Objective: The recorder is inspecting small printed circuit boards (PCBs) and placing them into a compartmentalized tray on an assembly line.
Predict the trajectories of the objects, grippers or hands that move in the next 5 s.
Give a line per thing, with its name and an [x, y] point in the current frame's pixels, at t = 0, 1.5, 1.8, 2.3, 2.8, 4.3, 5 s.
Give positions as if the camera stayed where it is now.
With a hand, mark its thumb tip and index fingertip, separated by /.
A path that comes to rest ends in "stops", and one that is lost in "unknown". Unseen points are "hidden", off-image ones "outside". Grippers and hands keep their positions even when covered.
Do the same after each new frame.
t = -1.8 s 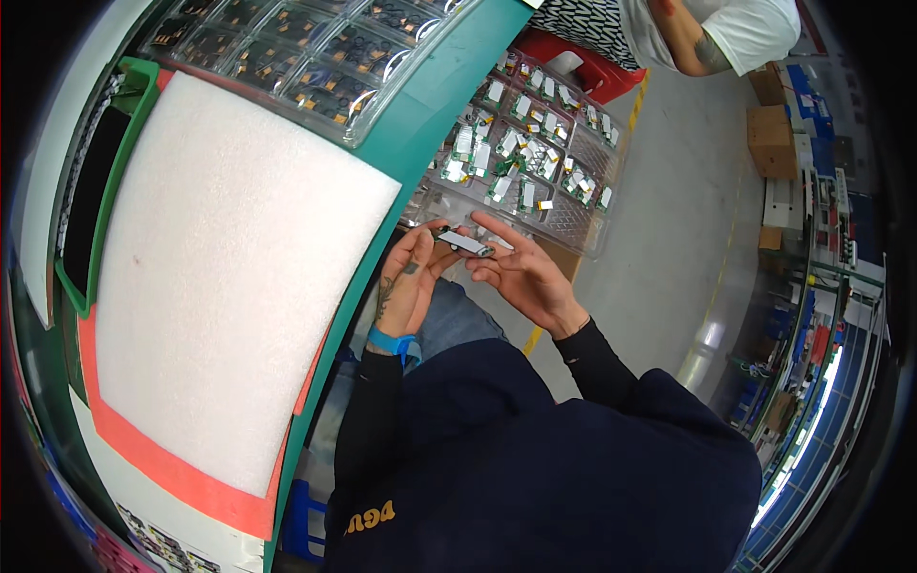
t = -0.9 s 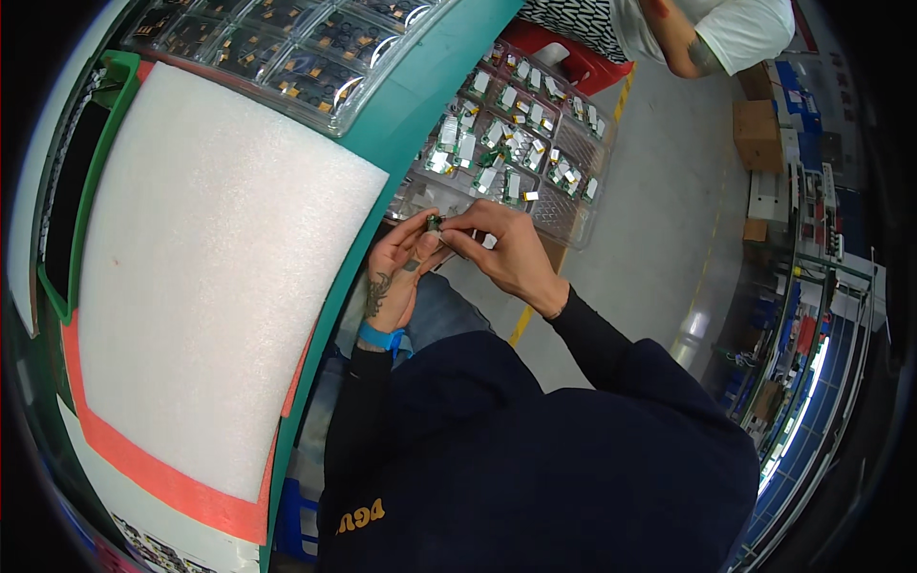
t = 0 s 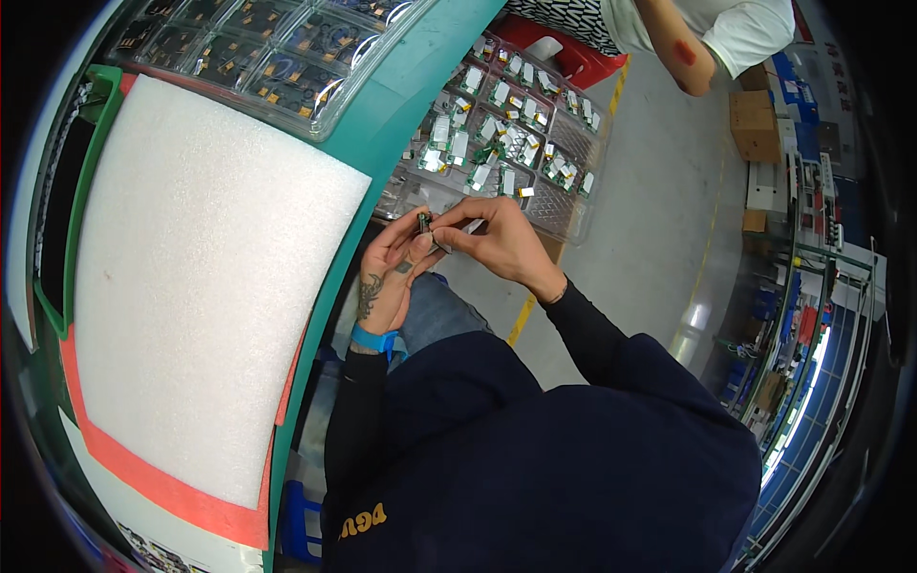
green circuit board with gray screen and wired battery: [427, 226] outside outside outside outside outside hidden
green circuit board with gray screen and wired battery: hidden hidden hidden [503, 219] [500, 226] outside outside
left hand: [427, 239]/[426, 210] [422, 235]/[435, 210] [424, 237]/[435, 212] [527, 266]/[484, 195] [495, 268]/[473, 224] [452, 248]/[442, 224] [442, 249]/[439, 229]
right hand: [441, 237]/[436, 231] outside outside [532, 186]/[515, 191] [534, 229]/[521, 221] outside outside

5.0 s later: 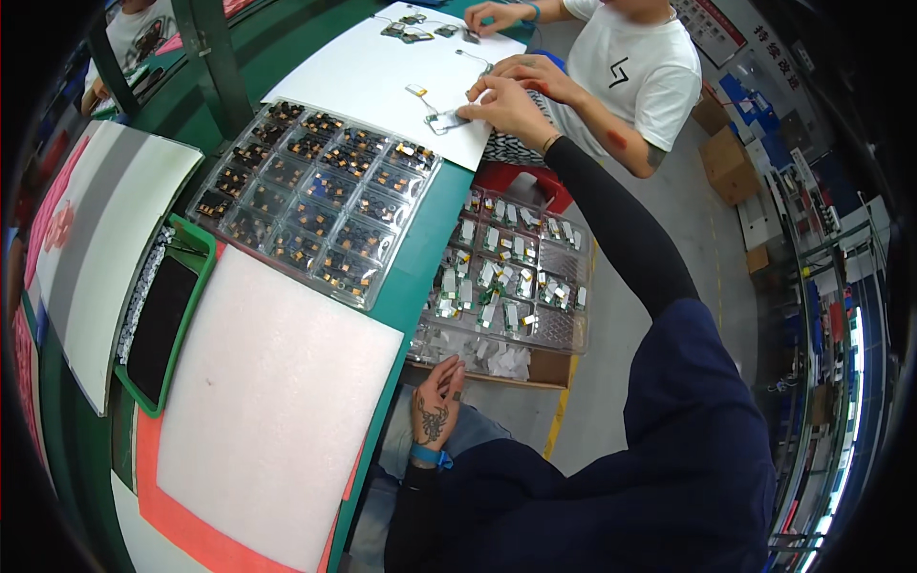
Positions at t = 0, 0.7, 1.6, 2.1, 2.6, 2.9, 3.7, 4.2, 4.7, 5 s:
green circuit board with gray screen and wired battery: hidden hidden [516, 298] [529, 306] [526, 320] [529, 326] [518, 311] [474, 341] [475, 361] [457, 348]
left hand: [464, 375]/[459, 359] [459, 368]/[458, 356] [469, 364]/[466, 350] [489, 323]/[487, 312] [494, 309]/[496, 298] [492, 305]/[490, 300] [487, 330]/[492, 316] [463, 349]/[472, 331] [463, 364]/[474, 353] [455, 357]/[459, 340]
right hand: [467, 113]/[471, 105] [528, 240]/[530, 245] [521, 292]/[519, 290] [519, 307]/[524, 298] [526, 328]/[530, 314] [535, 332]/[534, 320] [530, 323]/[529, 312] [483, 364]/[481, 331] [489, 369]/[483, 357] [488, 384]/[478, 382]

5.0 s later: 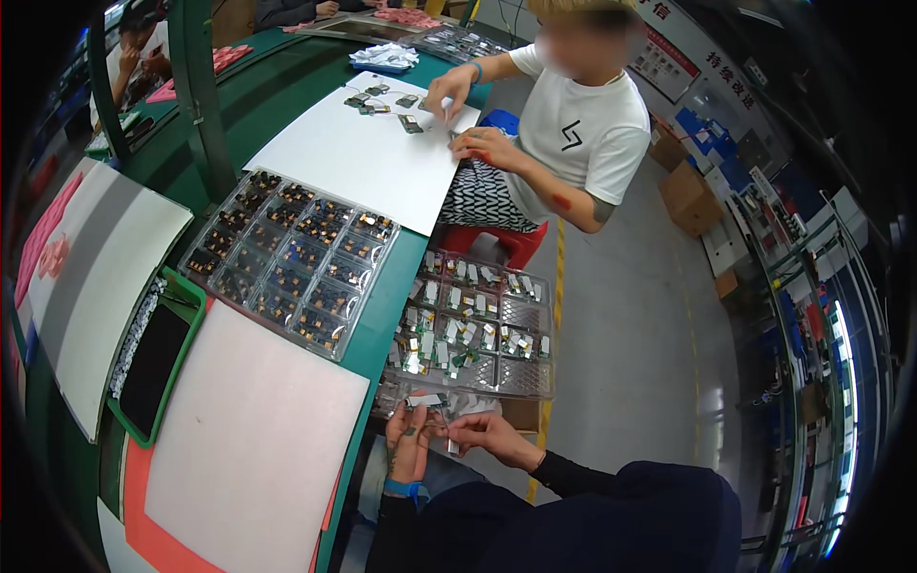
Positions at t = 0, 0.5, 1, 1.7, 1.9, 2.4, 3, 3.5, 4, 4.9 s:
green circuit board with gray screen and wired battery: [424, 401] [450, 409] [461, 438] [436, 420] [439, 413] [418, 402] [427, 406] [426, 402] [420, 403] [463, 154]
left hand: [423, 410]/[426, 394] [450, 420]/[444, 399] [446, 424]/[460, 421] [433, 427]/[427, 397] [425, 415]/[424, 392] [413, 408]/[422, 389] [419, 407]/[426, 391] [424, 407]/[427, 391] [396, 403]/[407, 388] [412, 410]/[419, 392]
right hand: [456, 433]/[446, 432] [468, 402]/[463, 397] [458, 413]/[450, 410] [444, 425]/[438, 412] [446, 422]/[437, 401] [436, 410]/[431, 404] [438, 408]/[436, 403] [440, 407]/[442, 408] [491, 405]/[483, 403] [481, 135]/[475, 141]

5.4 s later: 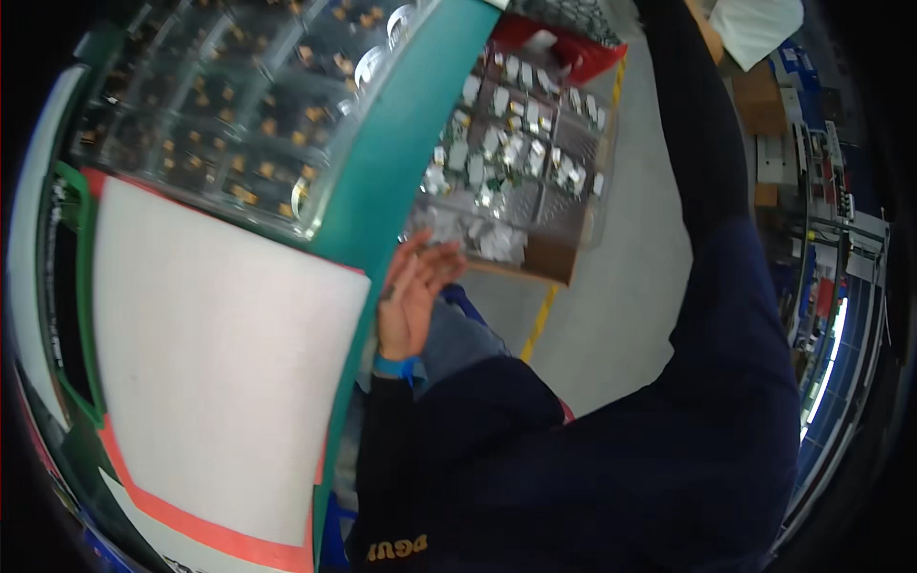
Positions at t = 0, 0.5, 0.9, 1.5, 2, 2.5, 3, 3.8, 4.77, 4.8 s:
green circuit board with gray screen and wired battery: hidden [480, 175] [475, 161] [499, 186] [546, 177] [570, 187] [575, 236] [515, 258] [445, 279] [447, 278]
left hand: [417, 258]/[435, 228] [416, 258]/[433, 235] [467, 246]/[468, 230] [480, 155]/[470, 146] [478, 157]/[458, 141] [474, 181]/[462, 167] [520, 198]/[523, 177] [505, 254]/[506, 252] [447, 279]/[455, 290] [447, 279]/[455, 290]
right hand: outside [486, 160]/[491, 154] [490, 172]/[491, 164] [498, 185]/[492, 174] [544, 184]/[538, 181] [571, 183]/[568, 185] [568, 231]/[563, 227] [522, 268]/[526, 250] [466, 294]/[462, 278] [466, 293]/[462, 278]

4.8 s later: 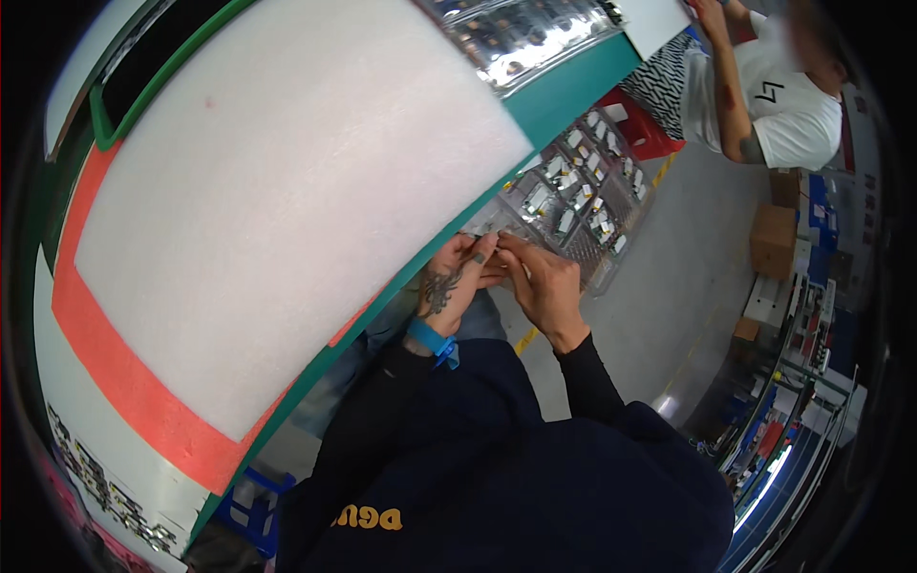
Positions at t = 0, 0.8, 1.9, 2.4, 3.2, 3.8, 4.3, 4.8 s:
green circuit board with gray screen and wired battery: [490, 239] [504, 247] [492, 278] [503, 254] [483, 237] [483, 243] [487, 244] [491, 247]
left hand: [490, 239]/[489, 255] [488, 235]/[489, 245] [499, 266]/[506, 277] [481, 254]/[488, 252] [495, 247]/[490, 217] [488, 260]/[485, 230] [491, 264]/[492, 223] [494, 271]/[496, 225]
right hand: [502, 259]/[503, 244] [544, 227]/[535, 227] [511, 273]/[510, 259] [523, 258]/[520, 245] [500, 254]/[500, 240] [503, 263]/[499, 255] stops

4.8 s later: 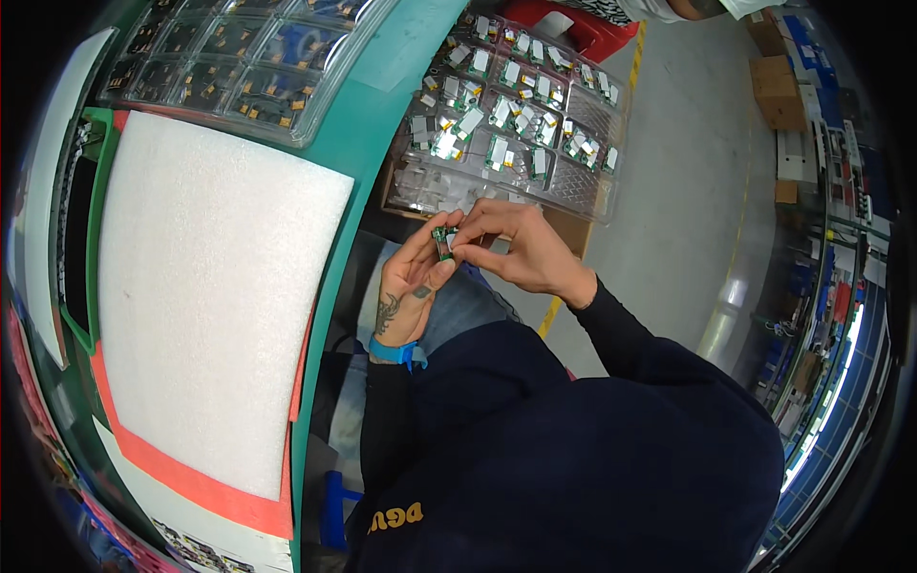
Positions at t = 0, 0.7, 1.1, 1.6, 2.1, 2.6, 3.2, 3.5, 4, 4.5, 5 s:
green circuit board with gray screen and wired battery: [446, 242] [445, 228] [589, 39] outside hidden hidden hidden hidden hidden outside outside
green circuit board with gray screen and wired battery: hidden [538, 160] [538, 160] [538, 160] [538, 160] [539, 166] [428, 240] [423, 246] [413, 254] [404, 263] [444, 240]
left hand: [456, 266]/[446, 214] [443, 257]/[430, 207] [448, 250]/[448, 206] [434, 238]/[441, 205] [421, 234]/[435, 206] [421, 232]/[436, 207] [428, 248]/[426, 215] [451, 230]/[428, 192] [474, 256]/[487, 232] [446, 231]/[452, 214] [460, 255]/[464, 229]
right hand: [465, 254]/[462, 250] [503, 213]/[489, 218] [628, 27]/[605, 22] outside [541, 145]/[548, 141] [538, 162]/[551, 148] [521, 227]/[504, 208] [514, 180]/[502, 191] [501, 191]/[498, 188] [463, 240]/[460, 232] [470, 250]/[466, 244]

